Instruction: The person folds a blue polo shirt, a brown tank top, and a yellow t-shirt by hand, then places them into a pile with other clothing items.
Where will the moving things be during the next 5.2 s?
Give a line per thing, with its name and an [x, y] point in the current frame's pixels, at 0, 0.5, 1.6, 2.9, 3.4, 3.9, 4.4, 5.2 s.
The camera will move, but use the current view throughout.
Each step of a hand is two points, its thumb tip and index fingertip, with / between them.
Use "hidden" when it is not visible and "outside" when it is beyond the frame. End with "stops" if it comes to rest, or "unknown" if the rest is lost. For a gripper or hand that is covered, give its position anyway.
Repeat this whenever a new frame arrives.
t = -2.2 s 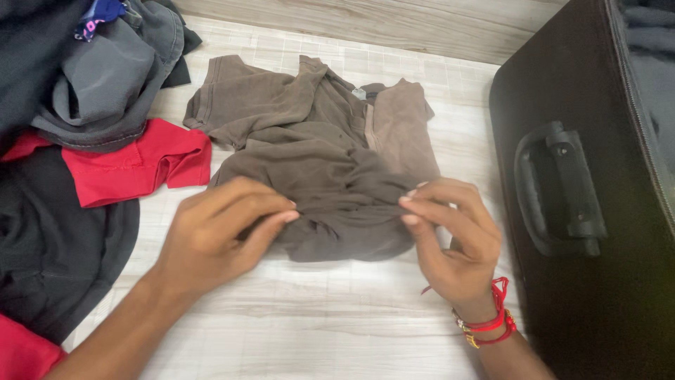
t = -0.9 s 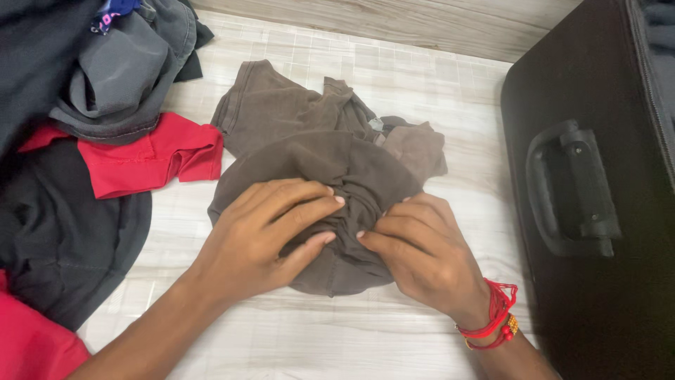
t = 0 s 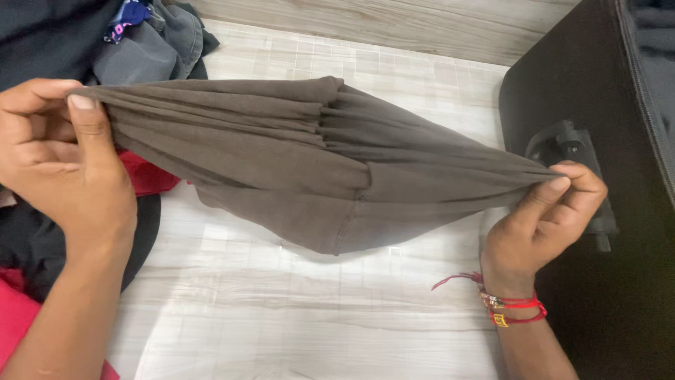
brown t-shirt: [322, 164] [320, 179] [324, 203] [322, 213] [306, 204] [315, 203] [310, 196] [325, 213]
left hand: [94, 99]/[82, 94] [309, 231]/[305, 211] [301, 211]/[294, 200] [265, 180]/[274, 180] [336, 265]/[344, 226] [341, 297]/[323, 287] [350, 275]/[340, 238] [308, 218]/[289, 222]
right hand: [556, 177]/[545, 174] [389, 240]/[386, 226] [404, 218]/[406, 209] [387, 253]/[398, 226] [391, 226]/[384, 212] [442, 197]/[437, 183] [378, 248]/[374, 245] [439, 204]/[431, 200]

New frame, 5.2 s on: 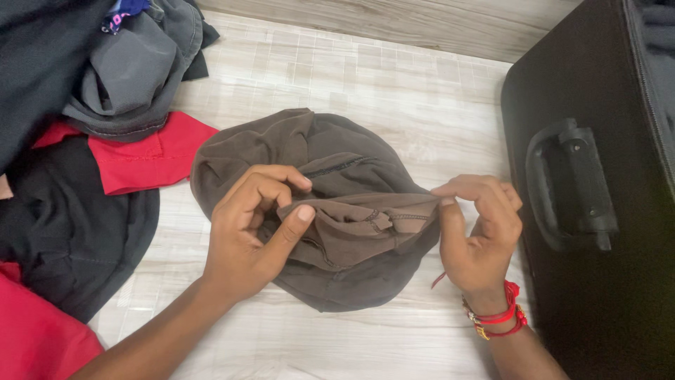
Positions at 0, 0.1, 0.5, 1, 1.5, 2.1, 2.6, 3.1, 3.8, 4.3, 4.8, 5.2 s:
brown t-shirt: [327, 206] [329, 205] [323, 190] [336, 208] [315, 191] [327, 215] [339, 220] [362, 227] [367, 227] [349, 230] [347, 227] [346, 224]
left hand: [310, 211]/[290, 216] [310, 208]/[298, 196] [336, 240]/[339, 224] [313, 285]/[312, 271] [346, 265]/[332, 253] [302, 195]/[297, 179] [311, 227]/[308, 219] [250, 163]/[246, 156] [330, 242]/[299, 244] [269, 205]/[255, 204] [334, 233]/[333, 215] [332, 225]/[330, 211]
right hand: [443, 197]/[435, 193] [433, 201]/[423, 189] [386, 226]/[385, 211] [503, 226]/[441, 264] [367, 244]/[370, 183] [398, 256]/[395, 258] [410, 211]/[402, 194] [489, 186]/[478, 176] [441, 212]/[445, 212] [433, 219]/[426, 238] [368, 241]/[381, 237] [372, 239]/[367, 228]

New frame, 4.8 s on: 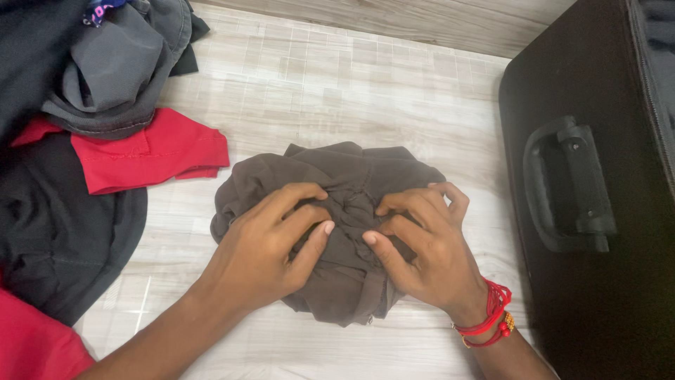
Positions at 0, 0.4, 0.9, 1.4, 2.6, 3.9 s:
left hand: [330, 233]/[329, 214] [328, 225]/[325, 211] [309, 221]/[306, 210] [283, 198]/[295, 188] [342, 268]/[336, 247] [306, 232]/[312, 232]
right hand: [365, 241]/[378, 236] [368, 238]/[364, 227] [360, 246]/[371, 220] [415, 210]/[413, 189] [391, 273]/[396, 259] [368, 254]/[356, 249]

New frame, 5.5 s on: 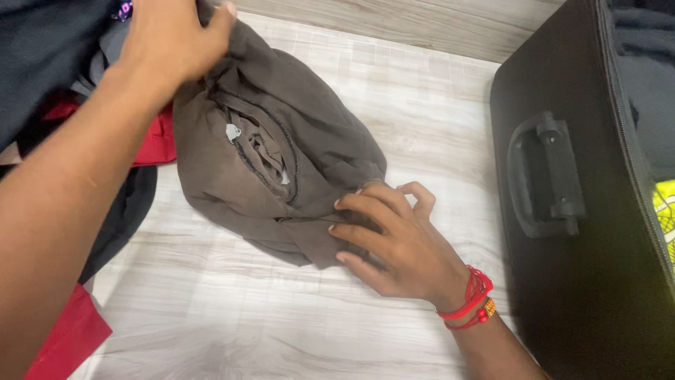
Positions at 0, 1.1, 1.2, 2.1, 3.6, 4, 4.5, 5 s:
brown t-shirt: [276, 153] [322, 168] [327, 168] [322, 176] [438, 15] [325, 215] [292, 208] [342, 246]
right hand: [341, 260]/[338, 234] [372, 215]/[390, 224] [375, 214]/[398, 229] [383, 194]/[395, 190] [560, 203]/[591, 125] [425, 359]/[413, 309] [378, 340]/[384, 288] [428, 267]/[470, 210]

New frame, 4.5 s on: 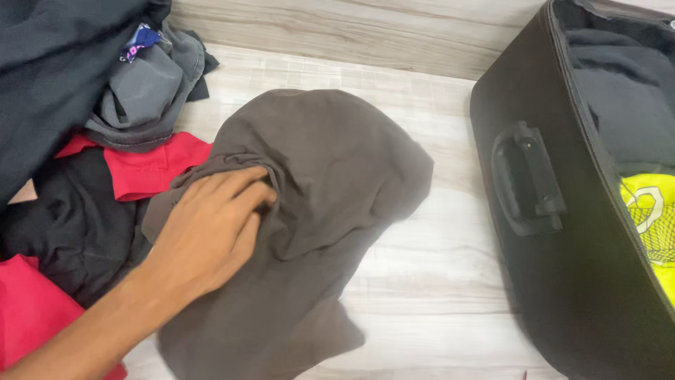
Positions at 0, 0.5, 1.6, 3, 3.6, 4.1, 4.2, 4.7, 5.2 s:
brown t-shirt: [301, 227] [351, 259] [308, 150] [314, 179] [325, 182] [303, 205] [302, 206] [296, 213] [296, 227]
left hand: [255, 221]/[266, 195] [310, 345]/[362, 303] [336, 220]/[341, 210] [194, 168]/[201, 154] [230, 212]/[220, 151] [163, 226]/[185, 202] [148, 227]/[181, 207] [168, 227]/[152, 200] [112, 255]/[108, 243]
right hand: [395, 346]/[395, 295] [434, 271]/[467, 212] [365, 259]/[387, 194] [501, 259]/[504, 249] [507, 232]/[504, 217] [403, 283]/[404, 242] [391, 276]/[391, 243] [452, 239]/[446, 218] [473, 235]/[470, 223]

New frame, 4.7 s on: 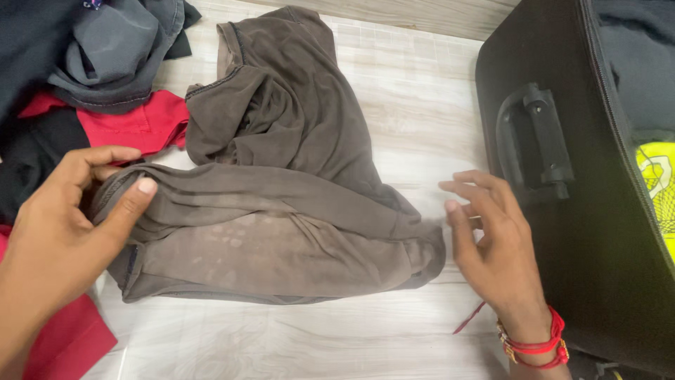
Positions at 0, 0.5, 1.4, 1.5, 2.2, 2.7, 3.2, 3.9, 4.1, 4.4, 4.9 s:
brown t-shirt: [285, 179] [283, 192] [287, 201] [281, 204] [286, 211] [298, 213] [315, 193] [284, 184] [303, 191] [283, 173] [293, 236]
left hand: [145, 187]/[128, 158] [85, 215]/[81, 202] [70, 275]/[52, 250] [55, 277]/[43, 268] [85, 325]/[64, 319] [105, 354]/[86, 344] [254, 199]/[262, 193] outside [211, 108]/[215, 19] [244, 202]/[258, 138] [205, 296]/[248, 230]
right hand: [447, 210]/[442, 188] [469, 206]/[467, 195] [451, 256]/[456, 208] [440, 271]/[445, 217] [468, 231]/[476, 225] [513, 242]/[513, 239] [433, 300]/[420, 282] [491, 266]/[485, 258] [477, 280]/[478, 257] [402, 301]/[406, 247] [478, 212]/[466, 178]

